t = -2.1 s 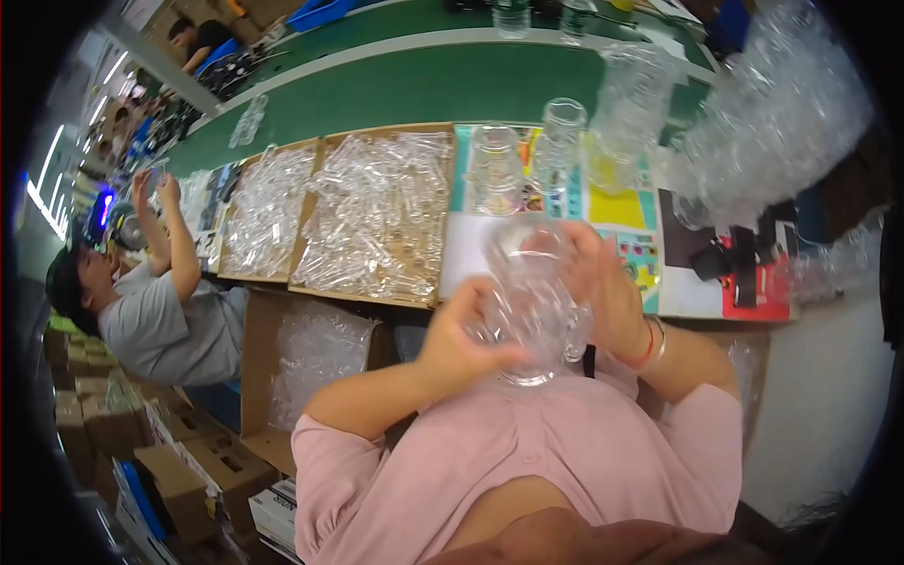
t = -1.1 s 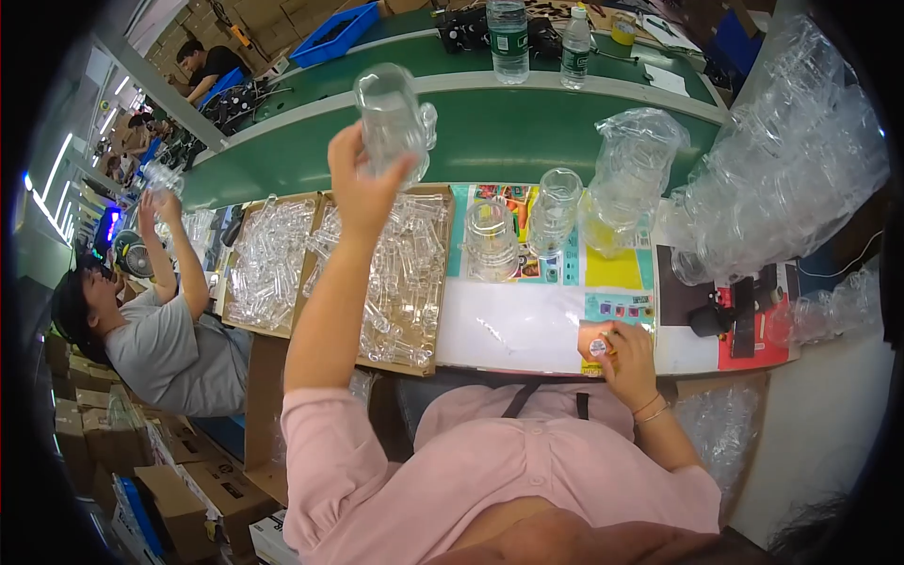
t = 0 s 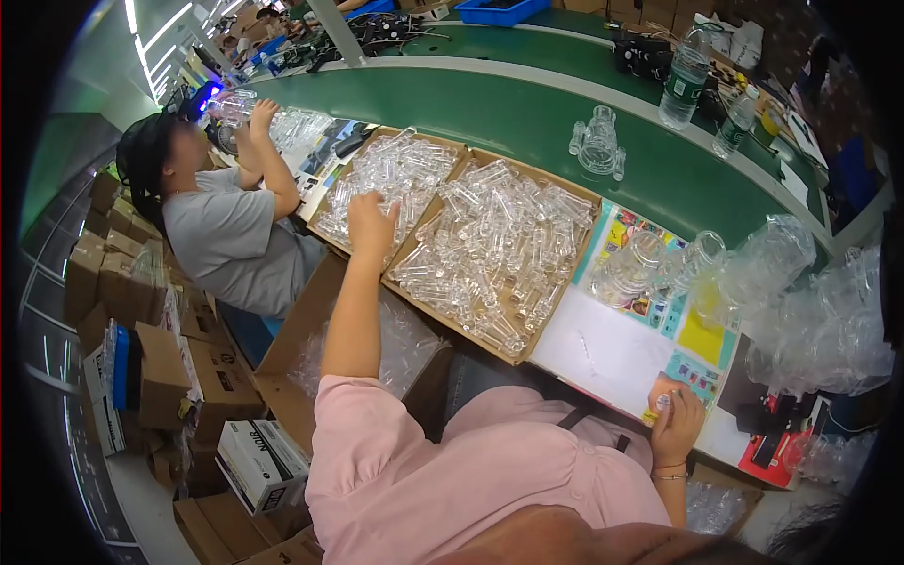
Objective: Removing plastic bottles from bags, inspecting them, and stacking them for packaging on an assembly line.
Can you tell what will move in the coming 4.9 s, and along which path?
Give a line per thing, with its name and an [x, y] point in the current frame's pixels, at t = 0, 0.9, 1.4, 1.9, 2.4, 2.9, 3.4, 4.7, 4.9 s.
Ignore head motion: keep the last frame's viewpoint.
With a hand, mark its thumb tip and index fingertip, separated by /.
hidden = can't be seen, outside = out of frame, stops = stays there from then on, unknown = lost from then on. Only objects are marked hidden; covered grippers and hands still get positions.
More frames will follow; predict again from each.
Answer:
black glue bottle: [754, 415] [754, 415] [708, 434] [759, 446] [689, 493] [675, 498] [681, 492] [621, 528] [623, 528]
small clear plastic arm piece: hidden [615, 370] [619, 375] [656, 452] [651, 467] [651, 467] [654, 464] [640, 471] [640, 465]
left hand: [403, 207]/[390, 196] [581, 364]/[597, 343] [577, 366]/[586, 347] [608, 437]/[616, 413] [595, 449]/[602, 427] [595, 452]/[601, 430] [594, 449]/[607, 437] [587, 450]/[591, 418] [586, 446]/[587, 417]
right hand: [668, 406]/[677, 394] [744, 424]/[767, 433] [691, 442]/[717, 425] [773, 467]/[769, 440] [694, 509]/[716, 456] [670, 504]/[691, 469] [679, 494]/[696, 463] [618, 525]/[625, 528] [617, 524]/[625, 527]

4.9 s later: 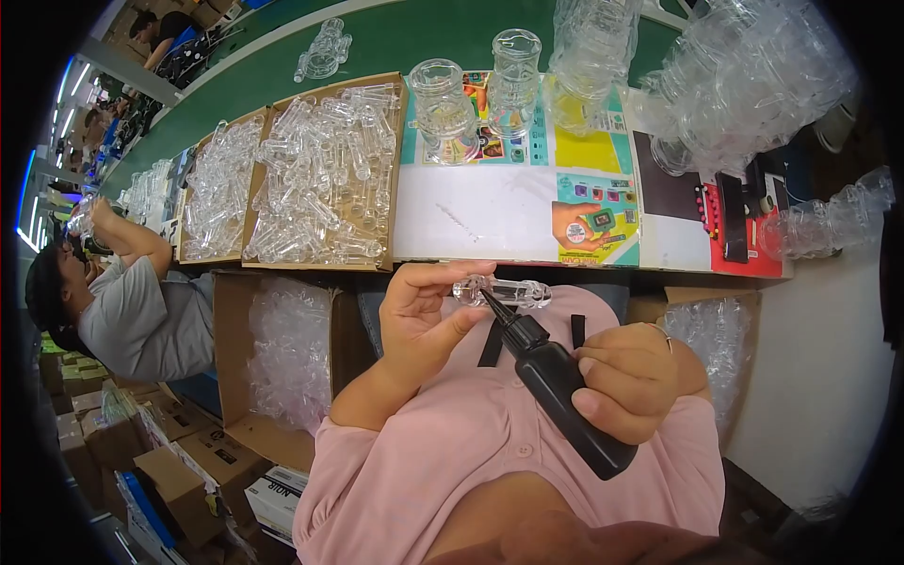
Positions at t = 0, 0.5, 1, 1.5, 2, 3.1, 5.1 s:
black glue bottle: [568, 397] [598, 355] [649, 213] [652, 223] [650, 235] [624, 337] [583, 388]
small clear plastic arm piece: [503, 292] [491, 270] [516, 173] [501, 171] stops
small clear plastic arm piece: hidden hidden hidden hidden [379, 197] [527, 255] [520, 290]
left hand: [482, 314]/[457, 278] [486, 305]/[470, 279] [527, 180]/[516, 158] [350, 208]/[317, 214] [362, 215]/[354, 196] [496, 299]/[483, 268] [492, 317]/[480, 267]
right hand: [573, 393]/[576, 395] [583, 408]/[610, 346] [674, 202]/[659, 198] [678, 213]/[666, 210] [677, 217]/[653, 205] [621, 388]/[652, 315] [589, 395]/[618, 397]

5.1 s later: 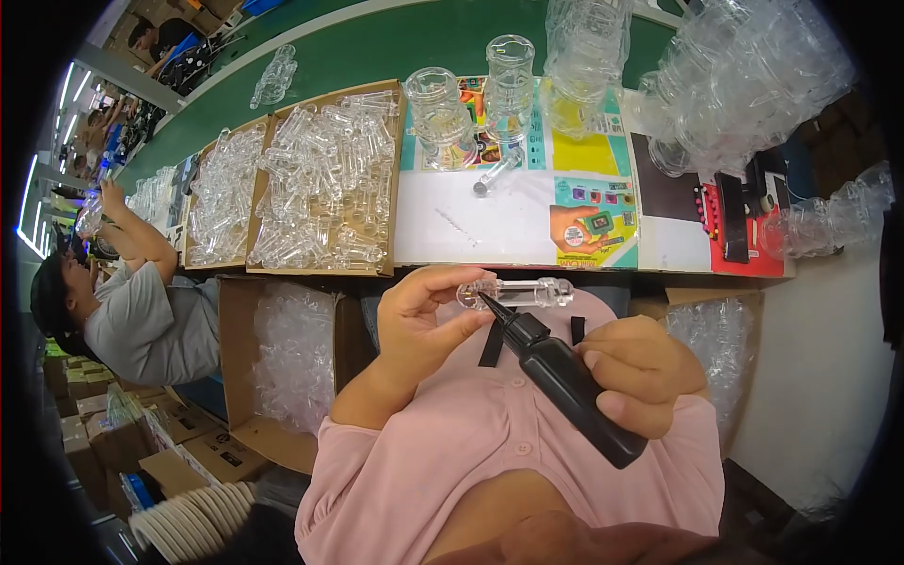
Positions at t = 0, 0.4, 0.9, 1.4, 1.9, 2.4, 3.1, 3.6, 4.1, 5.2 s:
black glue bottle: [575, 390] [564, 392] [651, 256] [684, 240] [722, 230] [692, 208] stops
small clear plastic arm piece: [516, 294] [500, 271] [508, 265] [513, 260] [528, 270] [542, 265] [556, 259] [540, 272] [578, 289] [590, 273]
left hand: [489, 320]/[476, 272] [484, 306]/[465, 269] [492, 296]/[475, 261] [490, 249]/[491, 219] [517, 246]/[523, 231] [534, 240]/[539, 225] [550, 252]/[543, 254] [533, 251]/[531, 256] [581, 272]/[569, 271] [506, 193]/[482, 165]
right hand: [583, 397]/[608, 399] [583, 389]/[600, 407] [693, 254]/[702, 197] [697, 247]/[687, 223] [723, 242]/[716, 222] [688, 202]/[703, 194] [694, 271]/[728, 252] [734, 242]/[745, 236] [665, 298]/[672, 270] [611, 260]/[608, 240]

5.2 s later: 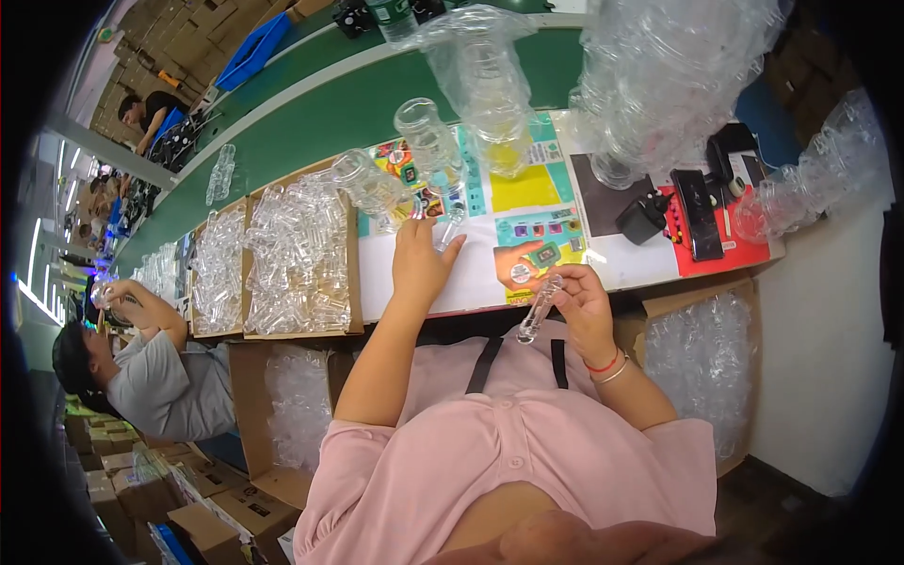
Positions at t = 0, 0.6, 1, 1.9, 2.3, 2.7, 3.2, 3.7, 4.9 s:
clear plastic figure body: [371, 189] [382, 185] [403, 320] [410, 334] [467, 414] [491, 473] [477, 268] [353, 281] [337, 339]
small clear plastic arm piece: [452, 226] [452, 226] [452, 226] [452, 226] [452, 226] [452, 226] hidden hidden [428, 297]
small clear plastic arm piece: [540, 308] [526, 303] [488, 342] [483, 361] hidden hidden hidden hidden hidden
left hand: [460, 242]/[434, 219] [412, 211]/[374, 185] [412, 390]/[400, 305] [401, 413]/[390, 309] [464, 423]/[476, 362] [438, 406]/[481, 365] [362, 297]/[427, 258] [307, 284]/[349, 265] [328, 373]/[363, 323]
right hand: [557, 293]/[557, 273] [550, 282]/[549, 261] [503, 337]/[492, 298] [487, 369]/[498, 328] [529, 405]/[446, 350] [526, 473]/[471, 459] [614, 295]/[540, 271] [480, 328]/[481, 309] [427, 331]/[398, 284]

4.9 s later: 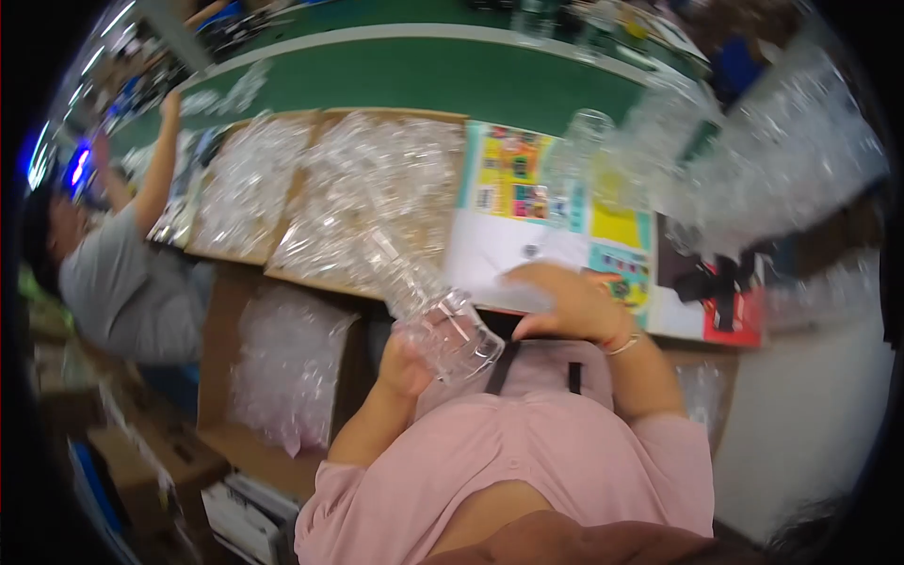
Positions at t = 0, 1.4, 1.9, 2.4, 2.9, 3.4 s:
clear plastic figure body: [431, 311] [478, 321] [532, 332] [544, 352] [598, 508] [549, 319]
small clear plastic arm piece: [516, 294] [568, 315] [600, 374] [604, 391] [610, 363] [615, 334]
small clear plastic arm piece: hidden [435, 352] [461, 361] [469, 368] hidden hidden
left hand: [411, 347]/[447, 299] [491, 408]/[451, 302] [533, 419]/[513, 304] [535, 427]/[529, 328] [528, 481]/[572, 471] [551, 385]/[537, 299]
right hand: [523, 328]/[509, 273] [580, 313]/[574, 268] [600, 378]/[604, 331] [644, 348]/[640, 291] [642, 487]/[588, 474] [609, 350]/[629, 309]

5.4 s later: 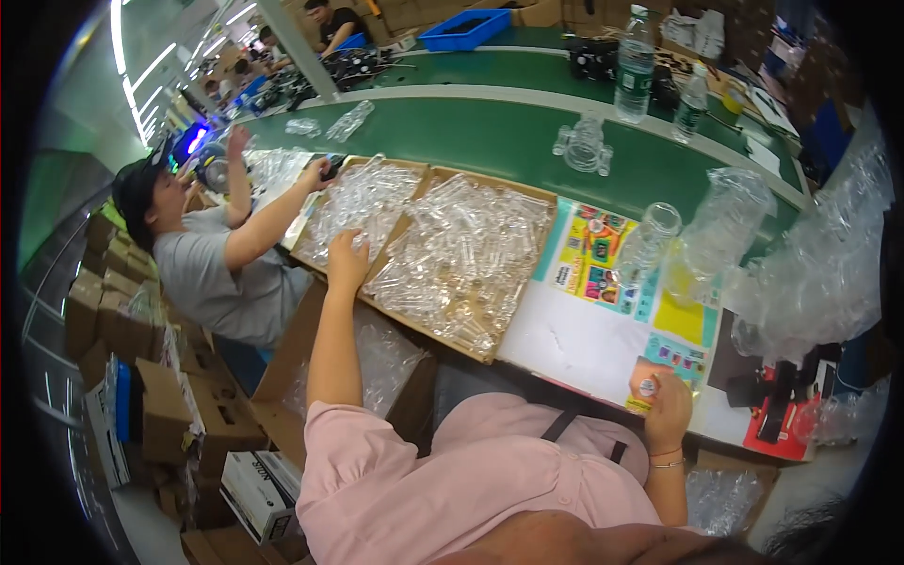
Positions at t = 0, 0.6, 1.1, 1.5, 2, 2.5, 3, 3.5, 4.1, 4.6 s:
black glue bottle: [746, 388] [746, 388] [746, 388] [746, 388] [736, 409] [705, 422] [740, 426] [701, 453] [656, 468] [659, 461]
small clear plastic arm piece: hidden hidden [417, 224] [594, 352] [594, 352] [596, 334] [584, 361] [607, 407] [602, 408] [599, 409]
left hand: [371, 243]/[361, 231] [351, 212]/[344, 199] [401, 236]/[400, 222] [569, 369]/[573, 366] [576, 358]/[578, 337] [597, 340]/[607, 311] [575, 370]/[579, 354] [579, 428]/[581, 396] [575, 431]/[571, 401] [574, 429]/[572, 406]
right hand: [660, 387]/[660, 378] [663, 386]/[663, 375] [657, 391]/[658, 379] [734, 403]/[770, 409] [726, 407]/[741, 395] [682, 433]/[720, 408] [735, 451]/[768, 416] [713, 474]/[723, 410] [640, 470]/[671, 433] [648, 461]/[673, 428]

